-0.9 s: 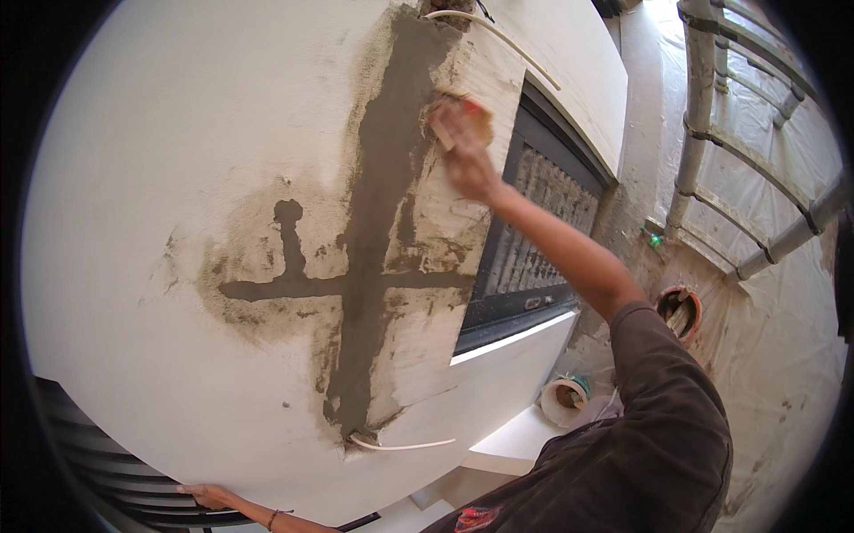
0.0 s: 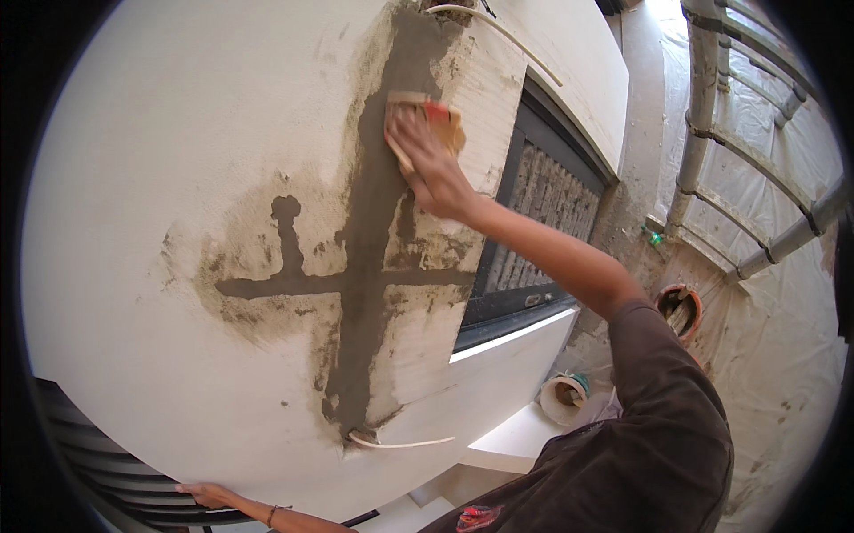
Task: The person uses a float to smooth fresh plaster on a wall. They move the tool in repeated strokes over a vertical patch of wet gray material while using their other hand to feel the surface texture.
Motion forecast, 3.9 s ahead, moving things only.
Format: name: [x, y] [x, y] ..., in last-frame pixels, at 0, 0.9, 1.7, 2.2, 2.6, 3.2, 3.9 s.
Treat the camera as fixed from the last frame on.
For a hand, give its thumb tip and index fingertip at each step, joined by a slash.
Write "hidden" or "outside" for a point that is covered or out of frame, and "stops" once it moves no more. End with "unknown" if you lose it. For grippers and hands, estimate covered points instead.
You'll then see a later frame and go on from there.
yellow and red sponge float: [428, 129] [395, 203] [425, 150] [430, 118] [431, 159] [504, 101] [402, 273]
right hand: [424, 159]/[403, 122] [406, 230]/[369, 209] [414, 167]/[394, 133] [410, 151]/[399, 111] [418, 180]/[399, 145] [465, 107]/[465, 76] [429, 306]/[393, 293]

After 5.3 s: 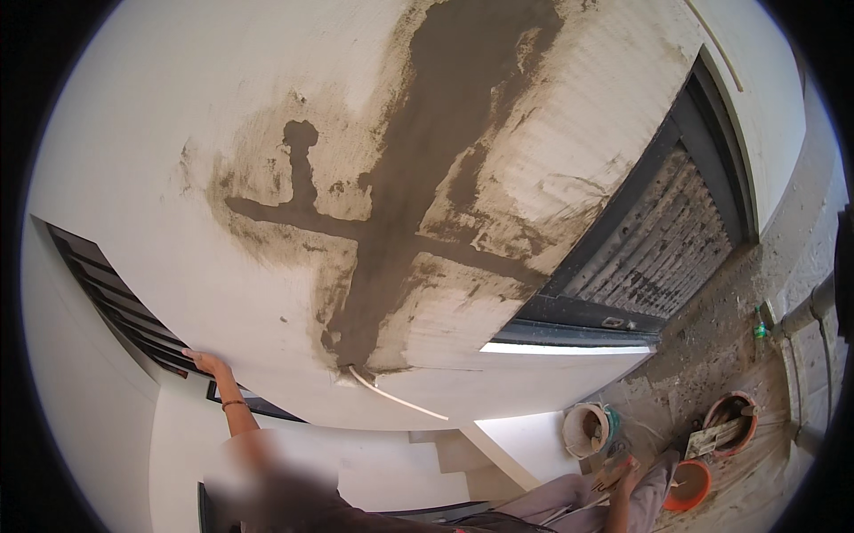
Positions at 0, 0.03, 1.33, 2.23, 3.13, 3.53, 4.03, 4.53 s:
yellow and red sponge float: [615, 473] [615, 474] [610, 474] [466, 237] [513, 264] [444, 382] outside outside
left hand: [184, 347]/[197, 346] [182, 346]/[195, 345] [185, 348]/[192, 346] [188, 352]/[194, 340] [198, 352]/[194, 333] [208, 348]/[199, 339] [410, 430]/[420, 421] [482, 488]/[496, 481]
right hand: [635, 460]/[630, 458] [634, 460]/[629, 458] [627, 462]/[623, 457] [460, 270]/[434, 250] [489, 289]/[476, 263] [460, 406]/[435, 390] outside outside

